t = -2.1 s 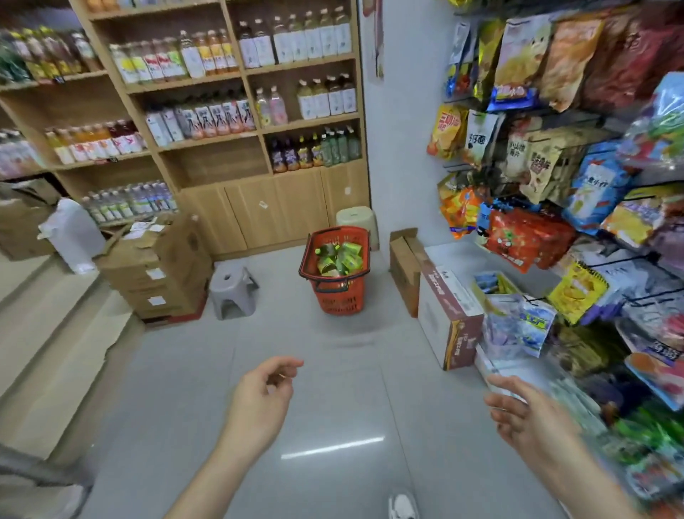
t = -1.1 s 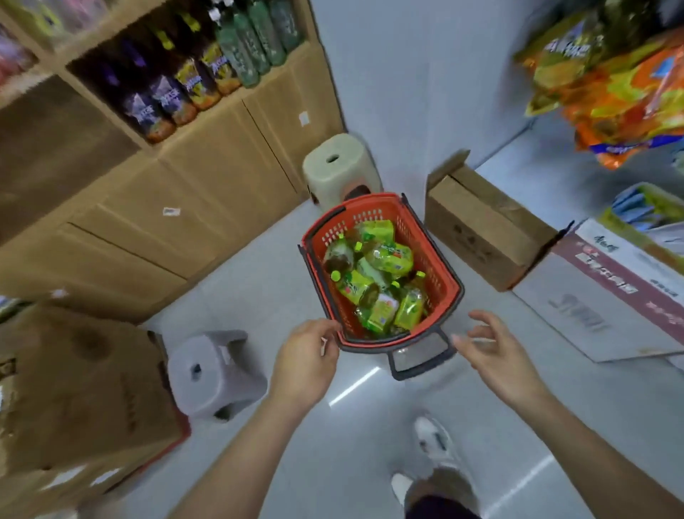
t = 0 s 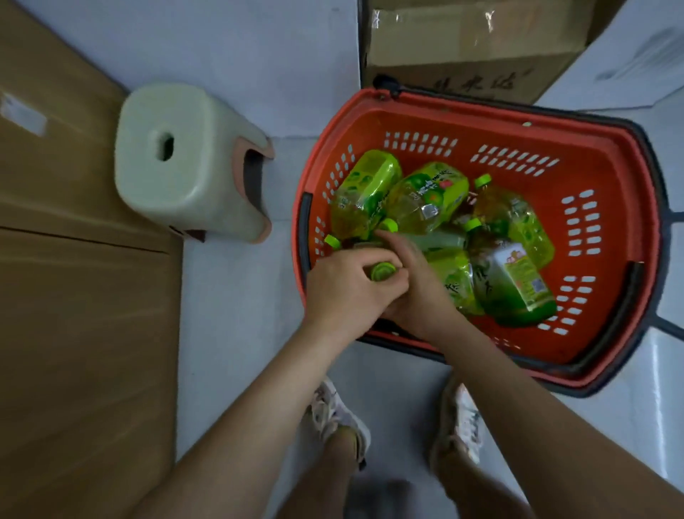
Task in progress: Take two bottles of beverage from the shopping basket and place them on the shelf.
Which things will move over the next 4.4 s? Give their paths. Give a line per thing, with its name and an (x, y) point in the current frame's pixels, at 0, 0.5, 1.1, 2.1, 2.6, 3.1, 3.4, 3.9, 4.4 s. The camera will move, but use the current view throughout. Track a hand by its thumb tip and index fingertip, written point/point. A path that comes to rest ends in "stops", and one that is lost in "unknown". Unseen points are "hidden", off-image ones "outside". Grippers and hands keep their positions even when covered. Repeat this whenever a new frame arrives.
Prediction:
green tea bottle with green and white label: hidden (414, 289) (390, 333) outside hidden hidden outside hidden hidden
left hand: (407, 267)/(404, 262) (337, 322)/(341, 315) (296, 375)/(284, 375) outside unknown
right hand: (354, 304)/(373, 237) (429, 247)/(430, 233) (422, 287)/(439, 276) outside/(169, 518) unknown

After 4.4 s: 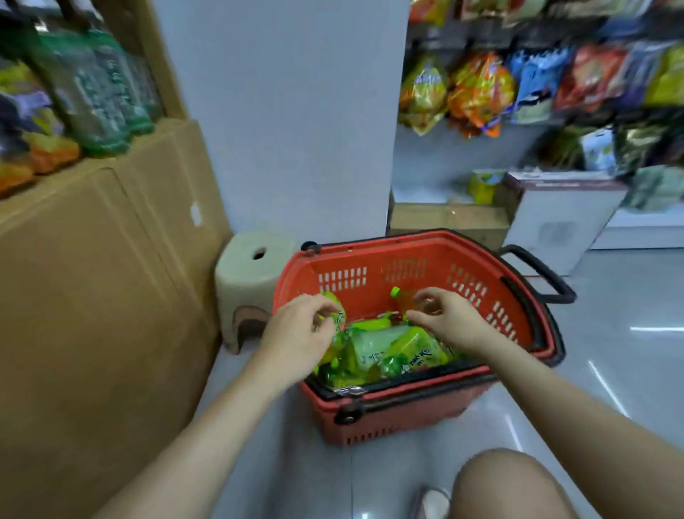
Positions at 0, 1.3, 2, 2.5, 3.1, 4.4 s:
green plum tea bottle with lime label: (331, 316) (323, 314) (308, 298) hidden hidden hidden
green plum tea bottle with lime label: (411, 351) (411, 329) (401, 281) hidden hidden hidden
left hand: (332, 320)/(343, 311) (337, 355)/(346, 307) (311, 301)/(294, 273) unknown
right hand: (403, 318)/(410, 307) (401, 331)/(424, 305) (404, 269)/(408, 282) unknown

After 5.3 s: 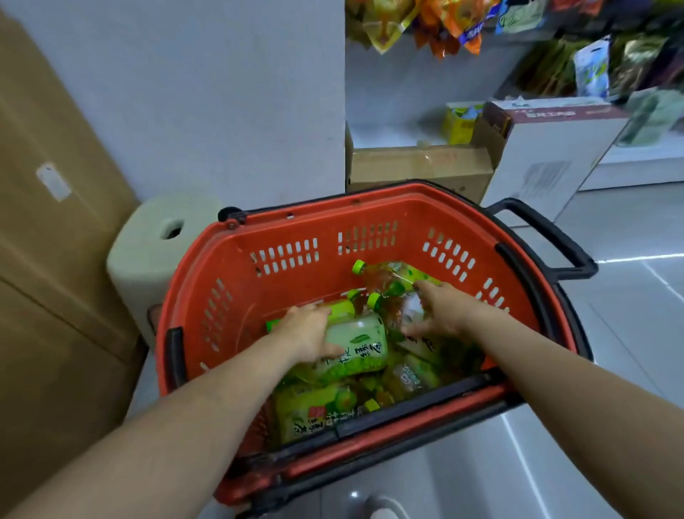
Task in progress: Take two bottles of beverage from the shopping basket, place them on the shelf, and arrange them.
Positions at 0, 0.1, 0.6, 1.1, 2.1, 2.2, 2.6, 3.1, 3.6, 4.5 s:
grape tea bottle with pale green label: (344, 347) (347, 347) (308, 335) hidden hidden hidden hidden hidden hidden hidden
green tea bottle with green and white label: (419, 324) (419, 329) (395, 288) hidden hidden hidden hidden hidden hidden hidden
left hand: (346, 350)/(328, 310) (345, 363)/(321, 318) (304, 357)/(286, 272) unknown
right hand: (401, 335)/(415, 283) (404, 342)/(417, 289) (378, 285)/(405, 229) unknown

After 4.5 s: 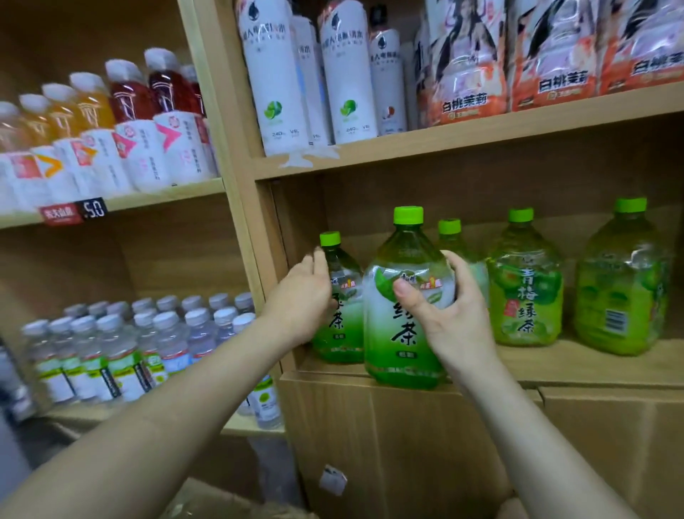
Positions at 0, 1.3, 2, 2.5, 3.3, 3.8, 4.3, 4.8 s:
green tea bottle with green and white label: (407, 310) (334, 298) (343, 279) (354, 271) (364, 248) stops
green plum tea bottle with lime label: (406, 307) (406, 307) (406, 307) (406, 307) (406, 307) (470, 291) (485, 298) (477, 300)
green plum tea bottle with lime label: (525, 287) (525, 287) (525, 287) (525, 287) (512, 291) (538, 286) (569, 282) (586, 281)
grape tea bottle with pale green label: (465, 273) (465, 273) (465, 273) (465, 273) (388, 297) (388, 290) stops
green tea bottle with green and white label: (340, 307) (384, 219) stops
left hand: (331, 297)/(319, 242) (334, 330)/(330, 273) (334, 303)/(339, 263) (355, 287)/(358, 250) (400, 291)/(354, 241) (464, 309)/(446, 257) (498, 323)/(451, 270) (450, 293)/(505, 239)
right hand: (398, 283)/(436, 242) (351, 317)/(356, 287) (408, 286)/(435, 233) (437, 299)/(453, 237) (484, 279)/(529, 228) (502, 292)/(574, 243) (542, 280)/(613, 223) (454, 330)/(498, 258)

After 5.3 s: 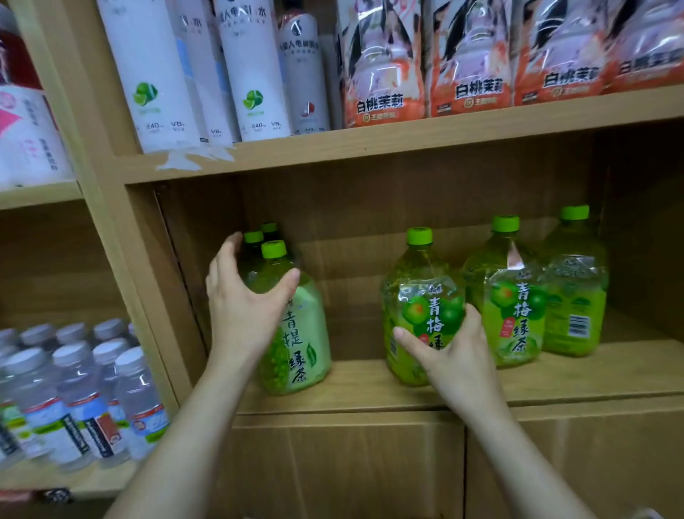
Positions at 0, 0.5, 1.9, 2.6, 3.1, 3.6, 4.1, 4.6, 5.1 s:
green plum tea bottle with lime label: (573, 289) (573, 289) (573, 289) (569, 280) (540, 295) (496, 295) (465, 281) (471, 277) (466, 272)
green plum tea bottle with lime label: (423, 315) (412, 311) (401, 265) (393, 268) stops
green plum tea bottle with lime label: (506, 299) (506, 299) (506, 299) (483, 270) (464, 256) (471, 215) (471, 215) (471, 215) hidden
grape tea bottle with pale green label: (289, 326) (319, 318) (350, 272) stops
left hand: (296, 270)/(242, 232) (330, 302)/(298, 263) (419, 280)/(397, 245) (487, 282)/(455, 229) (450, 278)/(475, 231) (505, 301)/(466, 241) (475, 293)/(463, 234) (487, 285)/(485, 232) outside
right hand: (395, 333)/(467, 296) (380, 332)/(429, 264) (423, 265)/(432, 225) (531, 285)/(599, 230) (541, 310)/(560, 245) (523, 303)/(501, 252) (483, 270)/(481, 248) (523, 269)/(531, 222) outside

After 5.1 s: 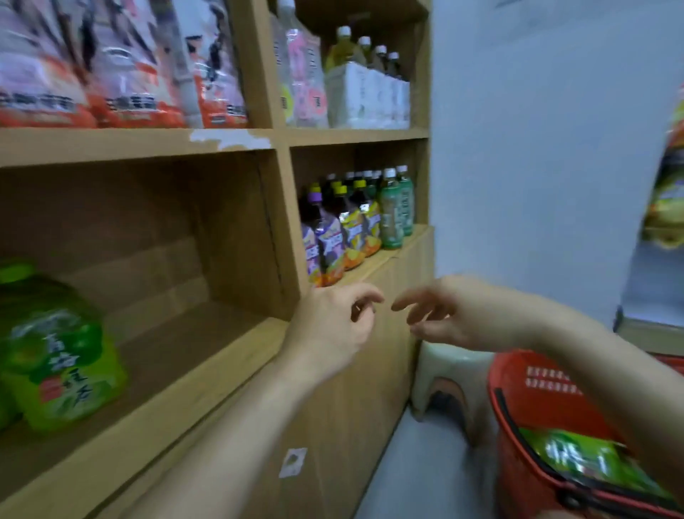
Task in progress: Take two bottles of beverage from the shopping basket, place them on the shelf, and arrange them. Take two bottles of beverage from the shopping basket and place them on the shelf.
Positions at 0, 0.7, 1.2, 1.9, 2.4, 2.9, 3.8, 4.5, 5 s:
green plum tea bottle with lime label: hidden (604, 435) (585, 453) (568, 462) (528, 423) (338, 312) (166, 322) hidden hidden
green plum tea bottle with lime label: hidden outside outside (650, 477) (580, 394) (409, 309) (230, 317) hidden hidden
left hand: (372, 307)/(386, 297) (588, 411)/(592, 401) (581, 457)/(563, 413) (576, 468)/(534, 430) (529, 420)/(517, 381) (337, 311)/(328, 257) (161, 277)/(165, 232) (496, 388)/(508, 387) outside/(535, 501)
right hand: (411, 327)/(385, 308) (655, 444)/(663, 418) (658, 454)/outside (618, 460)/(632, 428) (558, 381)/(580, 358) (399, 291)/(418, 268) (224, 306)/(254, 263) (568, 419)/(566, 413) outside/(595, 518)

